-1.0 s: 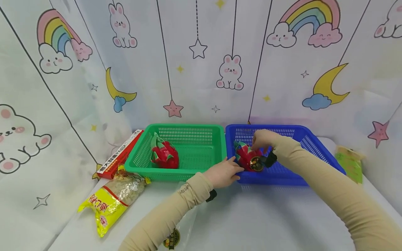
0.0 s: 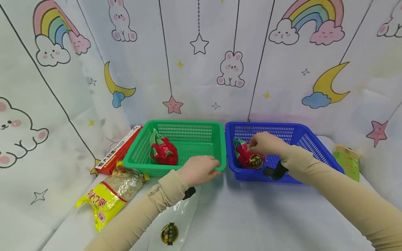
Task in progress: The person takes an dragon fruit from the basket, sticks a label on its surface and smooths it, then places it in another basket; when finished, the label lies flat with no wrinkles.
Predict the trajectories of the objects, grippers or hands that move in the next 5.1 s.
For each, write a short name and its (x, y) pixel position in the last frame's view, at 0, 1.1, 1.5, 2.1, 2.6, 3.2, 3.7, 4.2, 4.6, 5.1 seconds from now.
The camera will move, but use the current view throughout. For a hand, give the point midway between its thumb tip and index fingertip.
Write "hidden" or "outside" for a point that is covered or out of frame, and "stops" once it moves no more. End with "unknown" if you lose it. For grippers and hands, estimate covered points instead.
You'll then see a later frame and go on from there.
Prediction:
red dragon fruit with green tips: (164, 152) (164, 152) (164, 152) (164, 152) (164, 152) (164, 152) (164, 152) (164, 152) (174, 146) (173, 146)
left hand: (221, 172) (205, 186) (202, 180) (192, 159) (187, 144) (185, 135) (179, 132) (178, 143) (177, 152) (173, 155)
right hand: (252, 153) (234, 178) (223, 183) (211, 172) stops

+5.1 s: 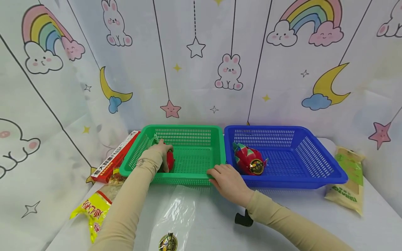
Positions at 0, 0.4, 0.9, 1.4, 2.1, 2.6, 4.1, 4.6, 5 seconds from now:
red dragon fruit with green tips: (167, 159) (168, 158) (172, 150) (178, 150) (182, 160) (187, 169) (217, 212) (225, 228) (230, 237)
left hand: (171, 161) (173, 159) (179, 149) (186, 147) (193, 154) (197, 160) (224, 216) (230, 233) (234, 243)

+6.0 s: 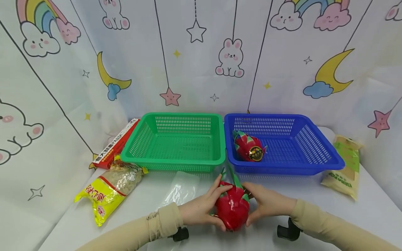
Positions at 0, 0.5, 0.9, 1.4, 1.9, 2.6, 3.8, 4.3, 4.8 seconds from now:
round black and gold label: (169, 226) (169, 226) (169, 226) (169, 226) (169, 226) (169, 226) (193, 211) (200, 204) (211, 200)
glossy white label backing sheet: (178, 197) (178, 197) (178, 197) (178, 197) (178, 197) (178, 197) (192, 202) (201, 194) (212, 189)
left hand: (232, 207) (229, 203) (227, 201) (220, 199) (193, 194) (171, 198) (188, 193) (197, 183) (211, 173)
right hand: (241, 206) (239, 197) (238, 197) (238, 197) (239, 195) (239, 195) (228, 199) (223, 198) (219, 195)

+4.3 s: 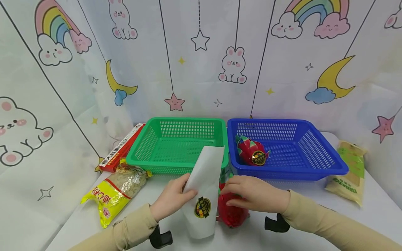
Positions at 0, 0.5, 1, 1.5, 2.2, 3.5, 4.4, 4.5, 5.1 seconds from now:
round black and gold label: (203, 207) (214, 203) (224, 197) (226, 193) (222, 194) (225, 196) (228, 196) stops
glossy white label backing sheet: (204, 192) (213, 186) (222, 177) (225, 175) (217, 174) (188, 209) (179, 211) (182, 197) (182, 197)
left hand: (200, 186) (214, 176) (221, 170) (220, 166) (212, 163) (184, 198) (175, 195) (176, 194) (199, 190)
right hand: (226, 201) (222, 198) (226, 190) (227, 186) (229, 189) (236, 194) (239, 194) (240, 194) (241, 197)

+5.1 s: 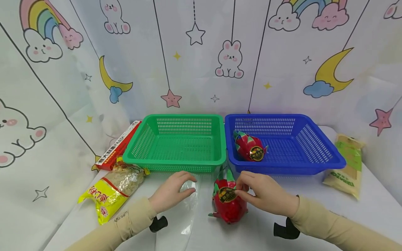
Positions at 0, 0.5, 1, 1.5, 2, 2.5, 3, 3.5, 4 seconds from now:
round black and gold label: (227, 195) (230, 200) (230, 206) stops
left hand: (197, 187) (223, 193) (231, 198) (231, 201) (233, 199) (231, 190) (233, 200) (224, 194) (228, 195)
right hand: (239, 193) (239, 198) (240, 205) (241, 205) (231, 189) (234, 191) (235, 194) (241, 188) (236, 192)

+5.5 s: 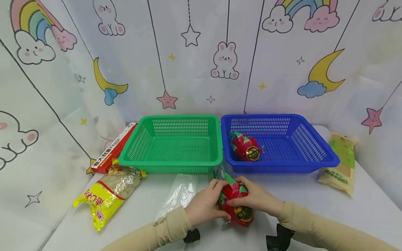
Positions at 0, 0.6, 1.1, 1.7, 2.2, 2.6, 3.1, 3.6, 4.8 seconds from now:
red dragon fruit with green tips: (236, 203) (250, 211) (261, 198) (269, 170) (275, 158) (276, 149) (275, 138) (278, 139) (278, 148)
round black and gold label: (243, 213) (267, 232) (277, 222) (281, 193) (285, 180) (284, 168) (282, 154) stops
left hand: (232, 199) (210, 190) (213, 183) (233, 173) (238, 166) stops
right hand: (232, 194) (250, 208) (259, 195) (269, 166) (276, 154) (276, 145) (277, 133) (278, 133) (277, 144)

